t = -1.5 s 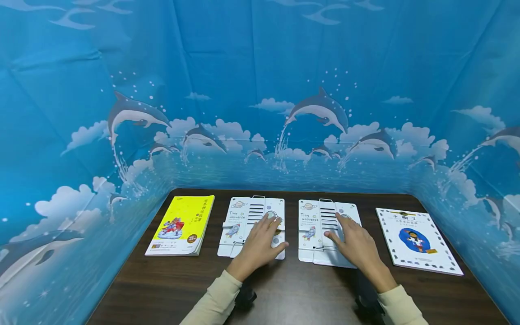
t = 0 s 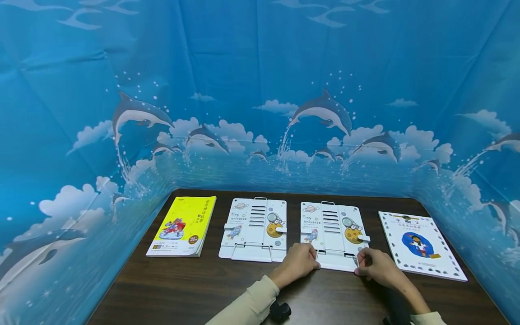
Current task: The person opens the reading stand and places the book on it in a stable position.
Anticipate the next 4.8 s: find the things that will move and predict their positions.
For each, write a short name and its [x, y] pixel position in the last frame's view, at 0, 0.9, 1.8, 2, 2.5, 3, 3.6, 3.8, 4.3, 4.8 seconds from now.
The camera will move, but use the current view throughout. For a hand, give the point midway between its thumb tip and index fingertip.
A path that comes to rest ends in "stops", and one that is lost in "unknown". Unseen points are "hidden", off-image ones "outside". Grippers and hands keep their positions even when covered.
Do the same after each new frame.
white space-themed reading stand: [332, 235] [332, 235] [333, 234] [333, 234] [334, 230] [337, 226] [337, 225] [336, 226] [326, 229] [316, 229]
left hand: [312, 264] [313, 261] [298, 223] [298, 221] [297, 218] [301, 208] [303, 206] [303, 203] [301, 191] [303, 187]
right hand: [351, 267] [352, 265] [358, 231] [359, 231] [361, 226] [366, 213] [368, 214] [369, 220] [351, 238] [317, 245]

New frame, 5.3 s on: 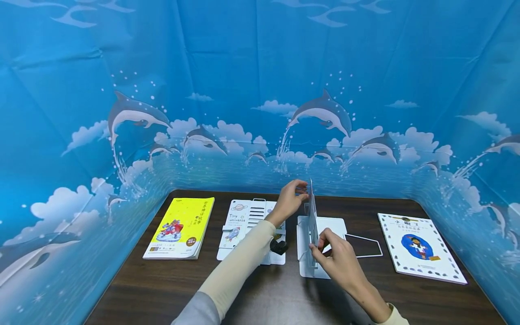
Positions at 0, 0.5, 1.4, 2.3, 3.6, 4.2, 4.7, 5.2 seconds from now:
white space-themed reading stand: [314, 231] [314, 231] [316, 232] [319, 227] [331, 213] stops
left hand: [303, 190] [303, 233] [313, 246] [305, 238] [299, 201] stops
right hand: [309, 247] [308, 246] [317, 188] [323, 185] [362, 197] [340, 244] [329, 292] [331, 290]

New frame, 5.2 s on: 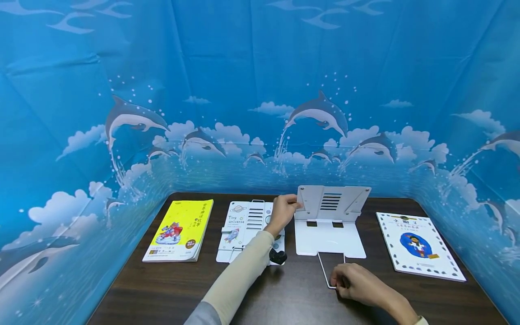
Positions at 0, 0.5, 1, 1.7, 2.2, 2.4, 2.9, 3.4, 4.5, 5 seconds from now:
white space-themed reading stand: [330, 211] [330, 212] [330, 212] [330, 213] [331, 217] [331, 218] [331, 218] [331, 218] [335, 221] [335, 223]
left hand: [297, 202] [297, 202] [297, 202] [298, 204] [297, 211] [297, 213] [297, 213] [297, 212] [300, 221] [313, 233]
right hand: [330, 290] [331, 272] [333, 238] [335, 240] [334, 239] [334, 239] [334, 240] [354, 225] [367, 202] [356, 192]

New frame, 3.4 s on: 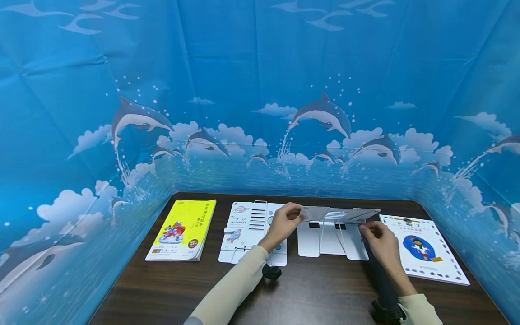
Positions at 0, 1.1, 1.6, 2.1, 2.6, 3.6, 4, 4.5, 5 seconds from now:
left hand: [299, 213] [303, 222] [316, 234] [334, 246] [351, 250] [327, 218] [314, 200] stops
right hand: [357, 227] [370, 203] [358, 193] [343, 187] [327, 187] [348, 204] [362, 218] [357, 242] [351, 250]

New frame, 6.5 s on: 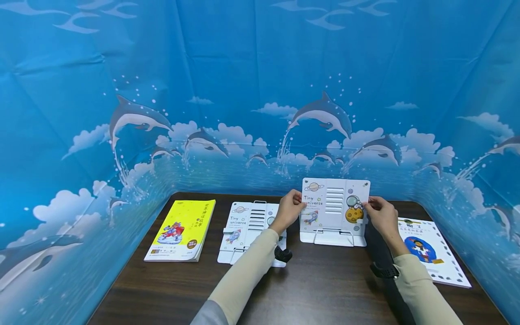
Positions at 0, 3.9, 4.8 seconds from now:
white space-themed reading stand: [334, 209] [332, 235] [332, 235]
white book with blue circle illustration: [420, 250] [397, 262] [367, 217]
left hand: [299, 201] [362, 257] [336, 214]

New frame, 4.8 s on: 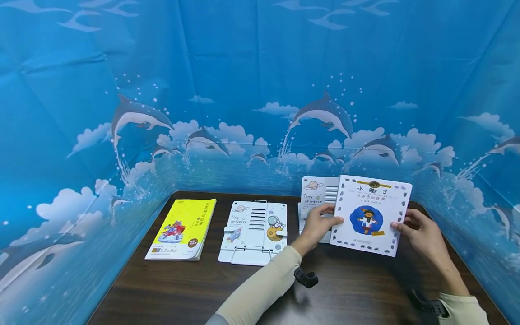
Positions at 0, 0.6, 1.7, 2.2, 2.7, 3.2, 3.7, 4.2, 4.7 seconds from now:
white book with blue circle illustration: [368, 217] [348, 194] [337, 194] [335, 199] [334, 202] stops
left hand: [337, 214] [318, 193] [308, 194] [305, 198] [303, 201] [303, 205] [303, 205] [300, 205] [286, 208]
right hand: [390, 218] [369, 192] [355, 191] [355, 197] [355, 199] [356, 203] [356, 203] [359, 202] [348, 212]

